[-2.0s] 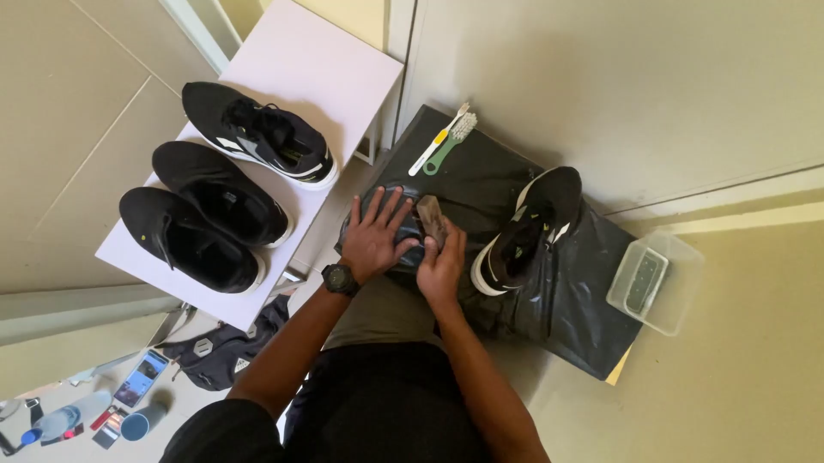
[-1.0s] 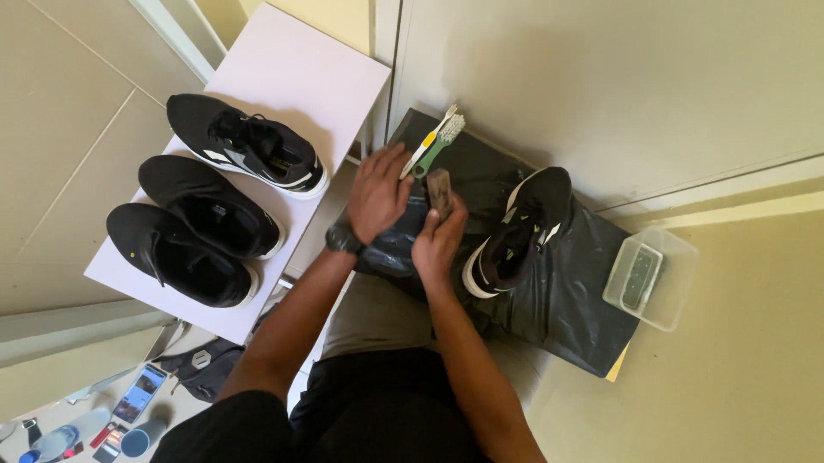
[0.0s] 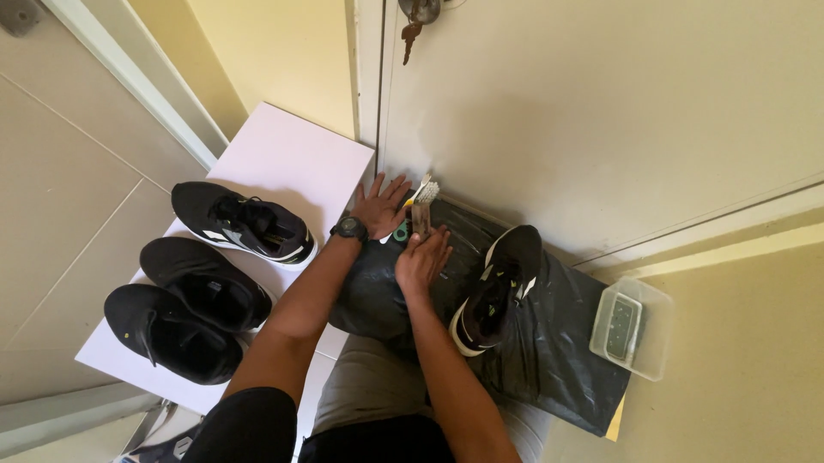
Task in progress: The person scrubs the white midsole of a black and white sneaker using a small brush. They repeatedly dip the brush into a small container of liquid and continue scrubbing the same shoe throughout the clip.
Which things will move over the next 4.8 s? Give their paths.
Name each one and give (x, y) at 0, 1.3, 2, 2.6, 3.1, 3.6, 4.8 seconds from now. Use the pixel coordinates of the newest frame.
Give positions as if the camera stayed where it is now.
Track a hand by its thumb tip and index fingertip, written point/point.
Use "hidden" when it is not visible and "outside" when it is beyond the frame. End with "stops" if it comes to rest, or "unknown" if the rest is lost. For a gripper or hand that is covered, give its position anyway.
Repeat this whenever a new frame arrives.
wooden shoe brush: (420, 220) (585, 300) (592, 329) (604, 366) (586, 247) (584, 256) (558, 326)
left hand: (406, 208)/(409, 185) (525, 292)/(532, 264) (552, 371)/(571, 333) (561, 427)/(584, 395) (467, 228)/(470, 213) (477, 247)/(472, 210) (444, 315)/(444, 290)
right hand: (416, 235)/(434, 227) (577, 322)/(584, 295) (590, 341)/(599, 331) (603, 380)/(615, 370) (588, 260)/(589, 254) (588, 265)/(586, 265) (560, 340)/(561, 327)

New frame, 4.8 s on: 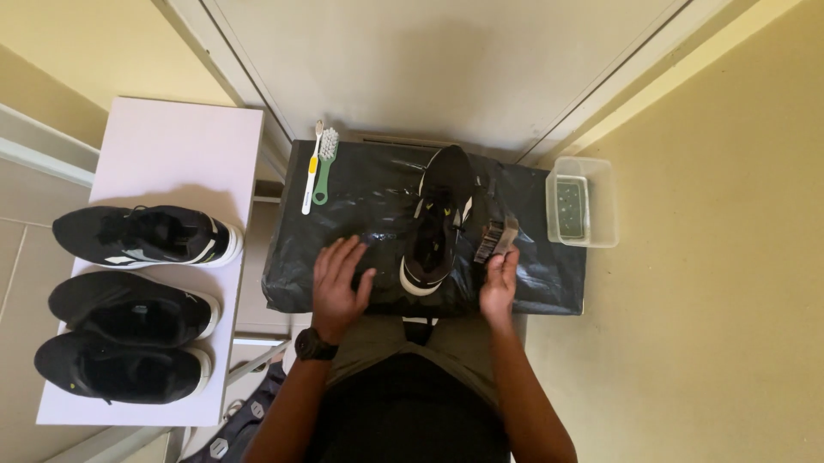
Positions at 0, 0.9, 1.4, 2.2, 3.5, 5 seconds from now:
black and white sneaker: (436, 220) (436, 220) (443, 216) (427, 207) (444, 227) (366, 228)
wooden shoe brush: (497, 240) (499, 248) (478, 231) (516, 247) (517, 260) (588, 193)
left hand: (373, 270)/(364, 246) (313, 268)/(273, 252) (449, 279)/(412, 224) (414, 229)/(399, 253) (463, 268)/(427, 197) (410, 262)/(435, 203)
right hand: (502, 254)/(502, 239) (500, 260)/(499, 243) (479, 249)/(479, 232) (518, 259)/(517, 243) (512, 279)/(522, 244) (580, 207)/(603, 199)

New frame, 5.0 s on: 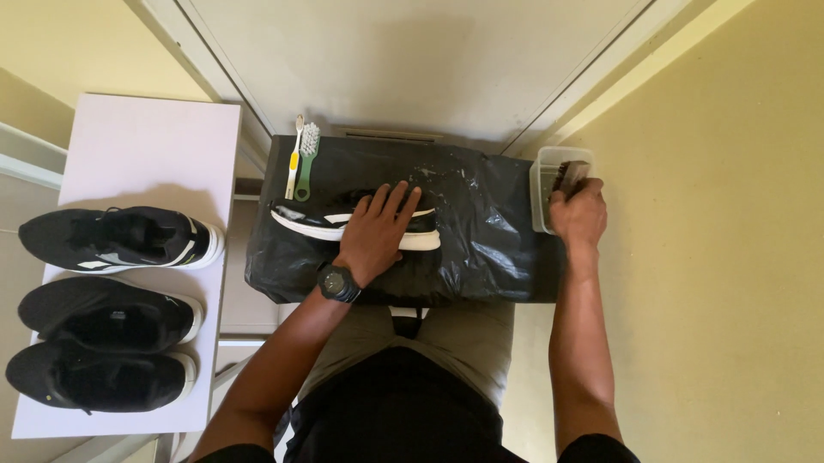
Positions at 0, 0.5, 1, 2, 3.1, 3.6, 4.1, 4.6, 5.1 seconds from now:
wooden shoe brush: (570, 179) (578, 178) (564, 177) (587, 162) (562, 174) stops
right hand: (563, 193)/(585, 185) (586, 174)/(604, 160) (557, 182)/(577, 179) (576, 166)/(601, 159) (555, 182)/(575, 175) stops

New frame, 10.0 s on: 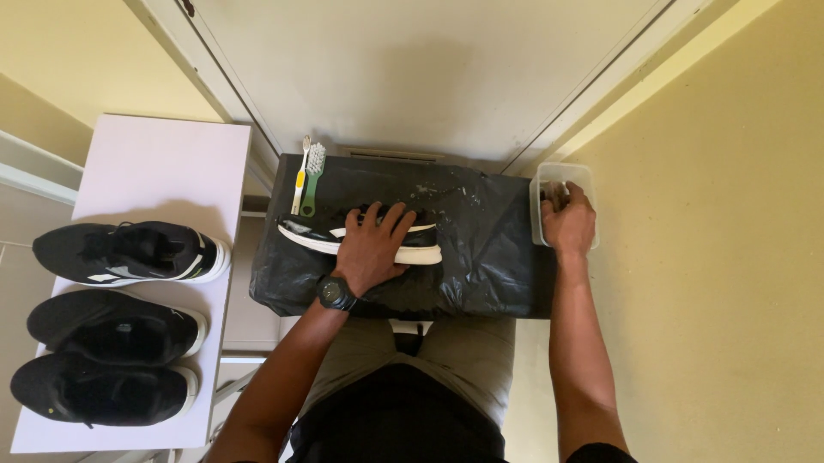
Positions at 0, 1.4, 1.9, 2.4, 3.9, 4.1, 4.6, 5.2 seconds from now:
black and white sneaker: (355, 237) (367, 236) (397, 247) (393, 256) (404, 260) (405, 260) (404, 266) (412, 261)
wooden shoe brush: (556, 194) (573, 186) (518, 248) (419, 320) (451, 298) (418, 324) (476, 281) (491, 277)
left hand: (400, 265)/(413, 212) (399, 263)/(401, 208) (422, 276)/(406, 219) (411, 277)/(415, 238) (429, 302)/(412, 243) (426, 298)/(410, 245) (425, 303)/(401, 253) (427, 300)/(399, 242)
right hand: (546, 202)/(568, 184) (570, 195)/(591, 172) (545, 268)/(525, 232) (392, 336)/(417, 304) (429, 332)/(459, 275) (382, 351)/(405, 306) (461, 279)/(478, 249) (493, 303)/(509, 262)

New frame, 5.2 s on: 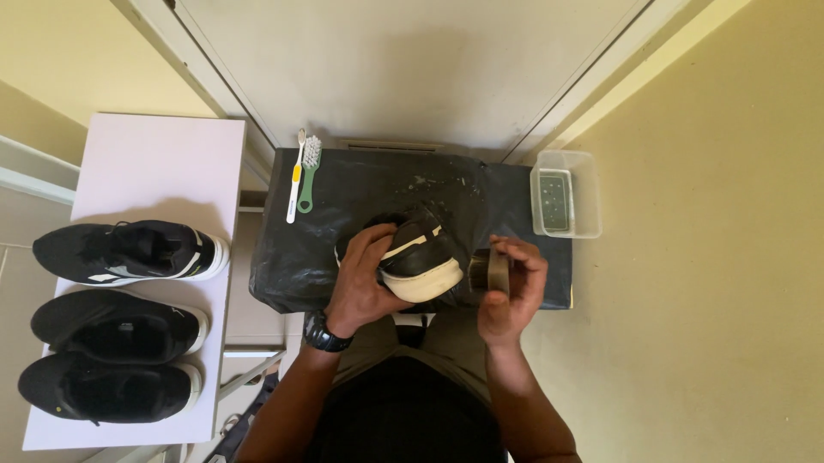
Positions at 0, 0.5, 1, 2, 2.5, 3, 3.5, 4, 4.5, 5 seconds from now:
wooden shoe brush: (491, 271) (411, 321) (421, 305) (460, 261) (435, 308) (421, 287) (444, 236) (450, 231) (439, 284) (379, 281)
left hand: (427, 295)/(397, 237) (410, 279)/(401, 241) (421, 293)/(397, 246) (415, 295)/(384, 232) (421, 285)/(382, 214) (421, 297)/(392, 239) (419, 287)/(386, 240) (410, 282)/(376, 224) (417, 280)/(384, 222) (403, 274)/(385, 223)
right hand: (492, 299)/(510, 255) (376, 348)/(419, 320) (390, 321)/(422, 302) (495, 257)/(466, 246) (393, 342)/(439, 308) (394, 307)/(420, 276) (457, 241)/(450, 246) (451, 257)/(460, 238) (427, 319)/(454, 298) (396, 303)/(374, 307)

